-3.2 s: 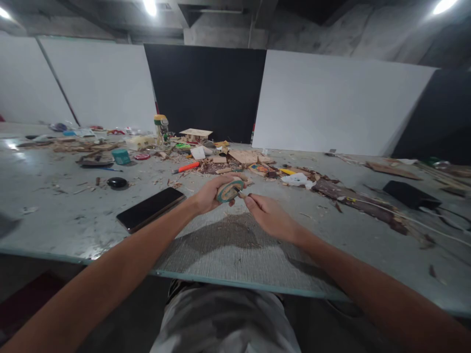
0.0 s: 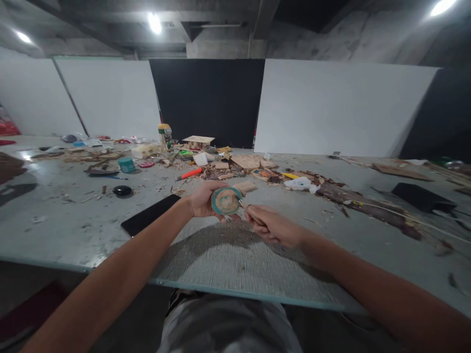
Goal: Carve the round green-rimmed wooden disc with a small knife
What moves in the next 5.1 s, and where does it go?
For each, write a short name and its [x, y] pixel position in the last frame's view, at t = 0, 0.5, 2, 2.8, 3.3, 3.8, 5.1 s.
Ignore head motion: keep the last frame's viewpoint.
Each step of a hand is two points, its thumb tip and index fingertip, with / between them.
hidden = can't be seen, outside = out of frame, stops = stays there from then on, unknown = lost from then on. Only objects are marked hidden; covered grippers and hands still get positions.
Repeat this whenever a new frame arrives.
small wooden-handled carving knife: [249, 211] [243, 199] [241, 207] [239, 208] [240, 206] [242, 208] [242, 204]
left hand: [229, 185]/[243, 198] [228, 188]/[241, 195] [233, 191]/[241, 192] [232, 191]/[241, 191] [233, 188]/[242, 188] [236, 190]/[243, 193] [233, 187]/[243, 189]
right hand: [246, 207]/[249, 223] [243, 207]/[244, 210] [243, 212]/[247, 223] [243, 211]/[243, 223] [245, 211]/[246, 223] [244, 211]/[247, 223] [245, 208]/[244, 220]

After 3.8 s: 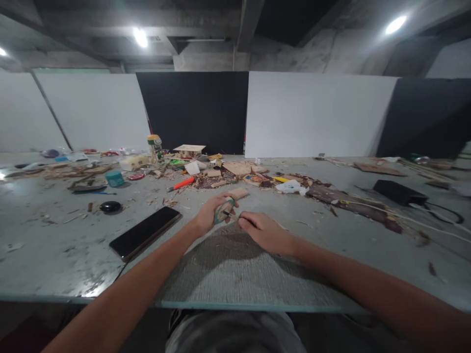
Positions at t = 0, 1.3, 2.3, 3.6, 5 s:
small wooden-handled carving knife: [236, 217] [236, 213] [236, 218] [250, 209] [235, 222]
left hand: [229, 199]/[237, 201] [226, 196]/[236, 197] [228, 201]/[238, 203] [222, 192]/[236, 196] [227, 200]/[233, 201]
right hand: [239, 220]/[242, 231] [240, 217]/[239, 228] [238, 222]/[240, 222] [245, 205]/[248, 218] [235, 224]/[242, 236]

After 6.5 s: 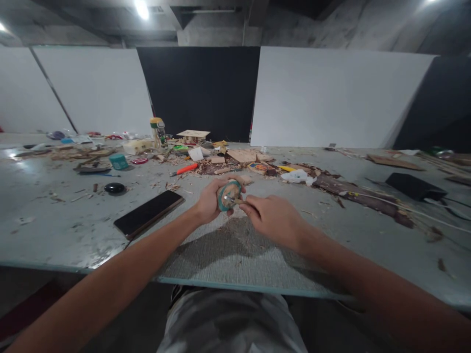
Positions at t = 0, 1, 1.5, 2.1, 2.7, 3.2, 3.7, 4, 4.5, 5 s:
small wooden-handled carving knife: [239, 202] [240, 198] [242, 199] [247, 195] [246, 194] [245, 197] [241, 200] stops
left hand: [231, 184]/[241, 185] [227, 179]/[238, 180] [219, 170]/[238, 172] [222, 177]/[237, 179] [223, 171]/[236, 173] [225, 177]/[236, 176] [231, 175]/[239, 184] [227, 173]/[236, 181] [228, 176]/[237, 183] [232, 182]/[238, 188]
right hand: [241, 207]/[245, 210] [240, 193]/[250, 214] [247, 205]/[248, 210] [250, 200]/[251, 208] [249, 201]/[253, 210] [247, 201]/[254, 214] [241, 199]/[250, 217] [239, 199]/[249, 213] [240, 200]/[245, 212] [243, 201]/[249, 210]

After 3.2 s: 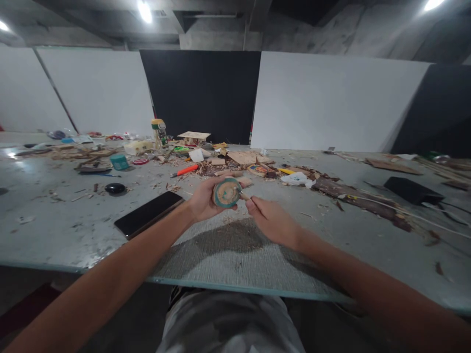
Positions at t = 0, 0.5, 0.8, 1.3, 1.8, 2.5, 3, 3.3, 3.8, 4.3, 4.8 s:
green-rimmed wooden disc: [227, 193] [227, 194] [227, 193] [227, 194] [228, 197] [228, 204] [225, 204] [226, 201] [225, 199] [228, 198] [226, 195]
small wooden-handled carving knife: [246, 198] [241, 201] [242, 196] [242, 196] [242, 198] [241, 204] [243, 202] [243, 200] [238, 205] stops
left hand: [226, 178]/[237, 177] [232, 176]/[240, 185] [228, 174]/[237, 182] [229, 177]/[237, 184] [233, 183]/[239, 190] [237, 189]/[240, 201] [235, 184]/[239, 203] [232, 182]/[243, 197] [227, 182]/[242, 195] [231, 188]/[242, 196] [230, 184]/[241, 188]

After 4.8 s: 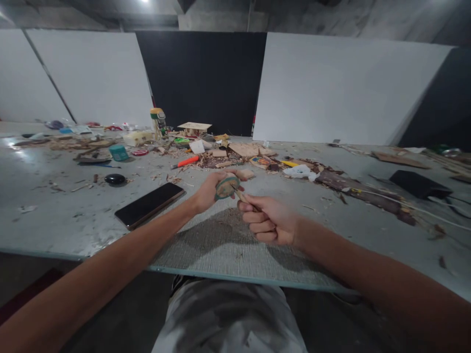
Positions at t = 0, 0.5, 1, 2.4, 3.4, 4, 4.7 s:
small wooden-handled carving knife: [241, 196] [242, 192] [247, 185] [239, 197] [243, 189] [244, 190] [243, 195]
left hand: [231, 176]/[243, 180] [224, 170]/[239, 171] [223, 167]/[243, 169] [236, 178]/[243, 183] [225, 167]/[238, 175] [228, 171]/[239, 175] [235, 175]/[243, 178]
right hand: [241, 198]/[249, 212] [243, 190]/[253, 205] [245, 191]/[251, 206] [242, 200]/[237, 212] [246, 196]/[238, 186] [248, 194]/[240, 186] [247, 195]/[238, 199]

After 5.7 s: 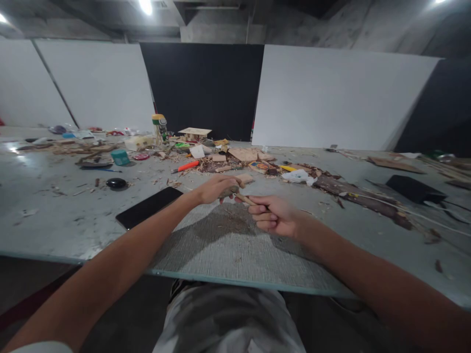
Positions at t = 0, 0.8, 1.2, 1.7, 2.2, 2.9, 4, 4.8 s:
small wooden-handled carving knife: [245, 199] [245, 200] [242, 201] [242, 199] [242, 198] [246, 194] [246, 202] [246, 209]
left hand: [237, 180]/[243, 186] [234, 182]/[242, 192] [229, 181]/[240, 189] [227, 198]/[233, 189] [221, 203]/[235, 189] [234, 191]/[244, 188] [229, 209]/[240, 183] [229, 209]/[240, 181]
right hand: [249, 198]/[243, 200] [247, 202]/[251, 205] [243, 209]/[238, 199] [243, 206]/[241, 201] [247, 204]/[241, 198] [249, 201]/[238, 189] [250, 207]/[236, 198] [248, 211]/[232, 205]

